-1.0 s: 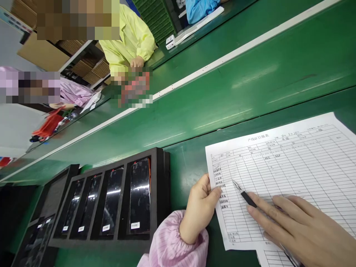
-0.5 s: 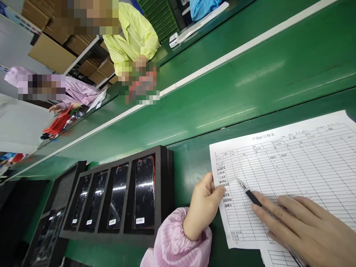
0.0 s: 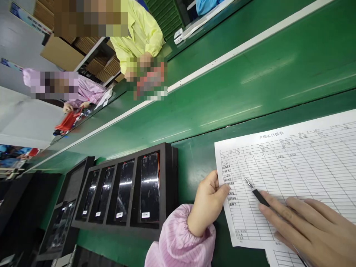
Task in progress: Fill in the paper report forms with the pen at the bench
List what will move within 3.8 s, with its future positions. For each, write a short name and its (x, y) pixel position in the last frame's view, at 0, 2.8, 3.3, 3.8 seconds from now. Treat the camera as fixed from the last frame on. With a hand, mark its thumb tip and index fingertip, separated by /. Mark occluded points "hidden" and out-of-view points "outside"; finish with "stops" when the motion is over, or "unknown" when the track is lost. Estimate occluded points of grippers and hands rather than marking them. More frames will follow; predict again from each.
printed paper report form: (299, 180) (299, 183) (299, 180) (219, 132)
left hand: (233, 184)/(232, 176) (234, 187)/(233, 174) (234, 188)/(232, 175) (207, 171)/(197, 165)

